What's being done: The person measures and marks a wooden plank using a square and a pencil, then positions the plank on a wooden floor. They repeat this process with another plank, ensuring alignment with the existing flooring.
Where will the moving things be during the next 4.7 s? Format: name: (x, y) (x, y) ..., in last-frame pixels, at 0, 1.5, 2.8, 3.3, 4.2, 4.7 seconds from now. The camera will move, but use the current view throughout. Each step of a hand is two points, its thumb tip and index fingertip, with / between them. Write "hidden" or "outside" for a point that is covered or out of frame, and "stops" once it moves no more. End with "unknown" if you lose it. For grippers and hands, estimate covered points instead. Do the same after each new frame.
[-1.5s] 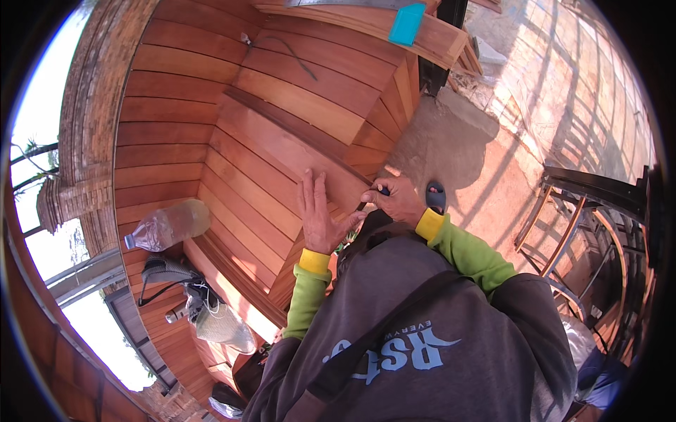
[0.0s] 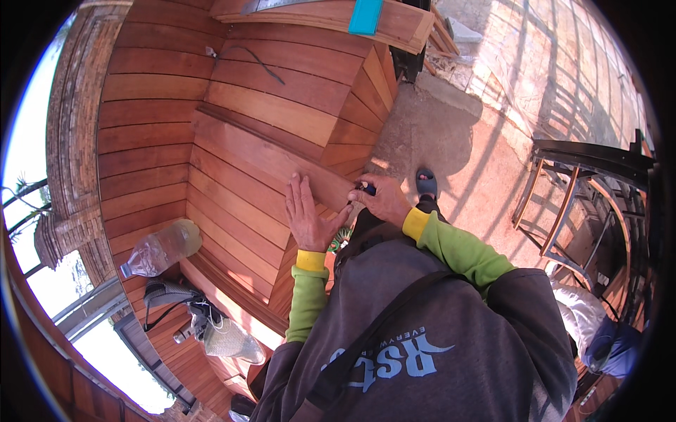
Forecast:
short dark blue pencil: (367, 189) (367, 188) (367, 185) (369, 184) (325, 125) (207, 107)
left hand: (346, 205)/(306, 176) (345, 206)/(308, 176) (350, 206)/(308, 175) (352, 204)/(309, 172) (265, 145)/(226, 128) (265, 145)/(224, 128)
right hand: (349, 196)/(356, 184) (350, 197)/(356, 186) (349, 188)/(353, 190) (351, 188)/(358, 191) (322, 135)/(318, 125) (209, 103)/(212, 102)

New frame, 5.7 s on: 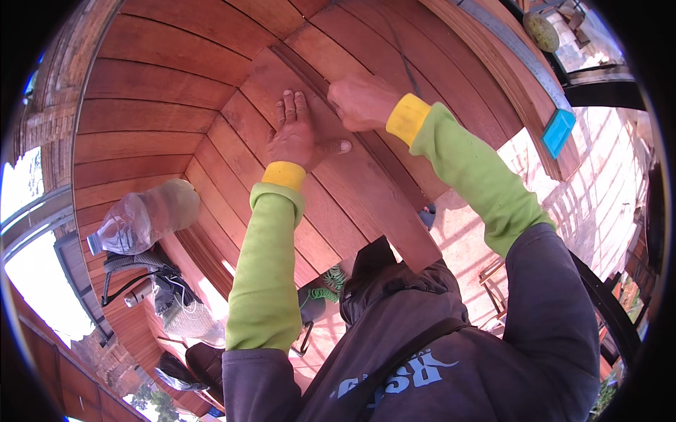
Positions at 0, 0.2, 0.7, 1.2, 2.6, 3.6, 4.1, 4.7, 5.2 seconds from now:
right hand: (350, 113)/(350, 111) (409, 198)/(415, 197) (284, 48)/(282, 46) (320, 80)/(321, 81) (359, 137)/(363, 132) (314, 72)/(311, 72) (361, 131)/(364, 130) (276, 48)/(274, 45) (352, 123)/(352, 121)

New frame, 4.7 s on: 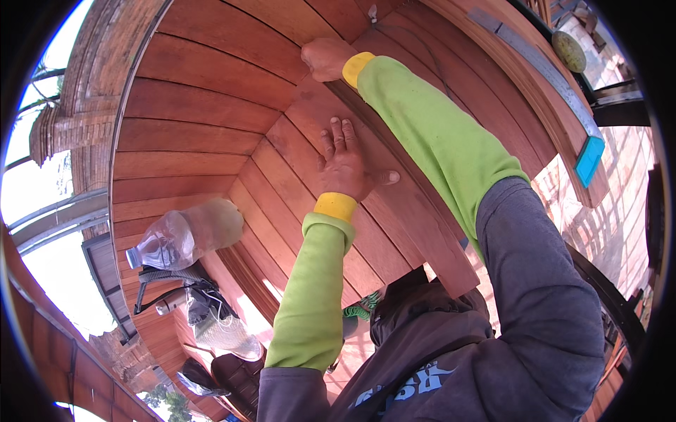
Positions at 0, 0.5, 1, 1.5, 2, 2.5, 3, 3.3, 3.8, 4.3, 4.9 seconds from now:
plain reddish wooden plank: (386, 195) (386, 195) (386, 195) (388, 187) (357, 215) (358, 214) (407, 200) (429, 163) (429, 117) stops
wooden plank with a dark knot: (396, 153) (396, 153) (396, 153) (396, 153) (396, 153) (405, 208) (489, 220) (552, 210) (468, 225) (303, 321) (240, 303)
short dark blue pencil: hidden hidden (522, 280) (494, 268) (482, 243) (487, 239) (545, 264) (573, 264) (552, 275) (426, 326) (380, 204)
left hand: (393, 179)/(343, 120) (386, 175)/(337, 117) (383, 156)/(335, 117) (409, 172)/(363, 178) (380, 210)/(339, 210) (385, 212)/(338, 210) (434, 195)/(388, 194) (458, 158)/(411, 158) (472, 258)/(451, 234) (343, 331)/(320, 329) (271, 326)/(259, 324)
right hand: (322, 71)/(319, 67) (400, 152)/(400, 149) (525, 286)/(522, 278) (489, 271)/(489, 268) (469, 247)/(468, 247) (469, 242)/(472, 247) (531, 265)/(532, 272) (563, 263)/(562, 271) (536, 282)/(541, 282) (414, 333)/(414, 321) (378, 204)/(373, 195)

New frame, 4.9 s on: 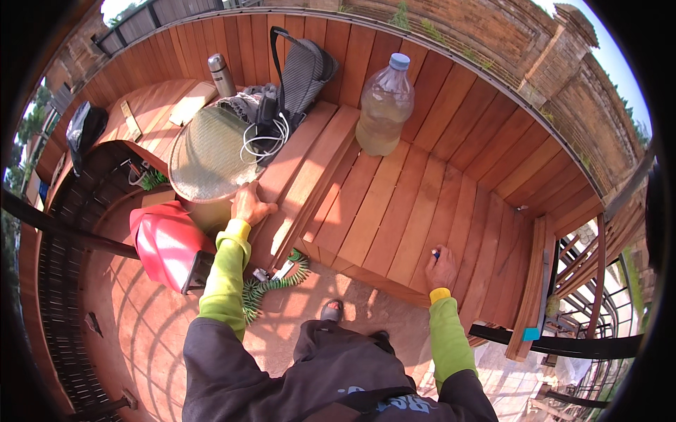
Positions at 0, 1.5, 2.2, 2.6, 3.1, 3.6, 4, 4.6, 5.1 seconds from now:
wooden plank with a dark knot: (287, 164) (277, 181) (277, 181) (286, 170) stops
short dark blue pencil: (435, 254) (449, 256) (446, 253) (442, 255) (438, 255) (444, 257) (445, 255) (432, 254) (382, 344)
left hand: (273, 207)/(259, 192) (219, 262)/(222, 246) (214, 250)/(216, 236) (206, 274)/(210, 264) (231, 265)/(239, 254) (189, 262)/(201, 246) (204, 238)/(224, 221) (272, 290)/(277, 296) (318, 292)/(314, 292)
right hand: (435, 253)/(439, 247) (446, 255)/(448, 248) (445, 250)/(447, 246) (442, 254)/(443, 248) (438, 254)/(441, 249) (440, 256)/(443, 249) (444, 255)/(445, 249) (433, 255)/(437, 251) (384, 350)/(388, 341)

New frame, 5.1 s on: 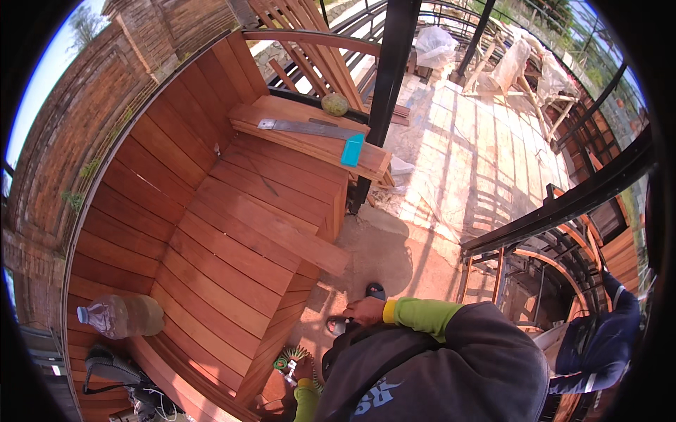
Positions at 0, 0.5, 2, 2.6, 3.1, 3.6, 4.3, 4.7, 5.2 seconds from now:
short dark blue pencil: (349, 320) hidden hidden hidden hidden hidden (407, 299) (367, 248) (356, 248)
left hand: (308, 355)/(308, 358) (331, 297)/(331, 299) (404, 313)/(405, 324) (396, 318)/(390, 319) (385, 316)/(378, 316) (373, 320)/(366, 323) (263, 292)/(259, 295) (252, 283)/(240, 285) (256, 282)/(244, 284)
right hand: (355, 318)/(347, 312) (422, 298)/(419, 297) (374, 330)/(376, 330) (368, 326)/(371, 325) (387, 323)/(387, 325) (404, 341)/(404, 337) (401, 297)/(402, 299) (355, 250)/(353, 255) (343, 251)/(348, 256)

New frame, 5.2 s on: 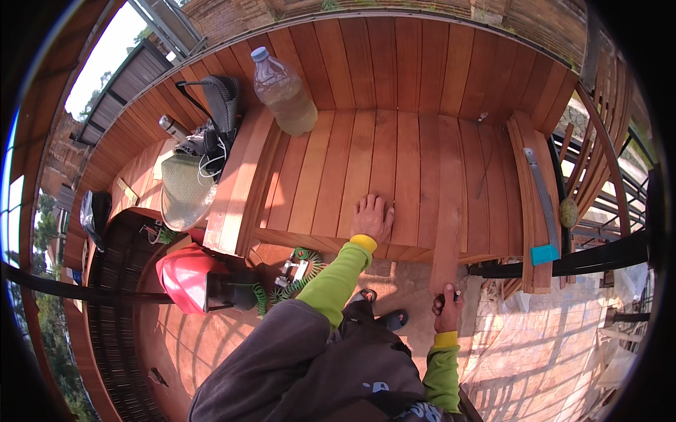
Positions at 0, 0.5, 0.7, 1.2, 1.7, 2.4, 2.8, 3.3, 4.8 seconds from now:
short dark blue pencil: (456, 295) (445, 307) (447, 312) (431, 348) (491, 341) (534, 285) (554, 248) (576, 241) (564, 234)
steel try square with turquoise handle: (544, 200) (544, 200) (544, 200) (544, 200) (544, 200) (544, 200) (528, 211) (550, 199) (542, 203)
left hand: (391, 211)/(384, 200) (393, 211)/(387, 200) (391, 211)/(385, 200) (384, 208)/(379, 198) (378, 206)/(375, 195) (385, 213)/(381, 201) (379, 213)/(374, 201) (448, 215)/(443, 205) (458, 226)/(457, 216)
right hand: (450, 285)/(446, 290) (461, 293)/(447, 298) (459, 296)/(448, 299) (429, 345)/(428, 347) (491, 333)/(492, 329) (531, 263)/(560, 238) (549, 245)/(551, 252) (571, 227)/(566, 235) (563, 231)/(564, 231)

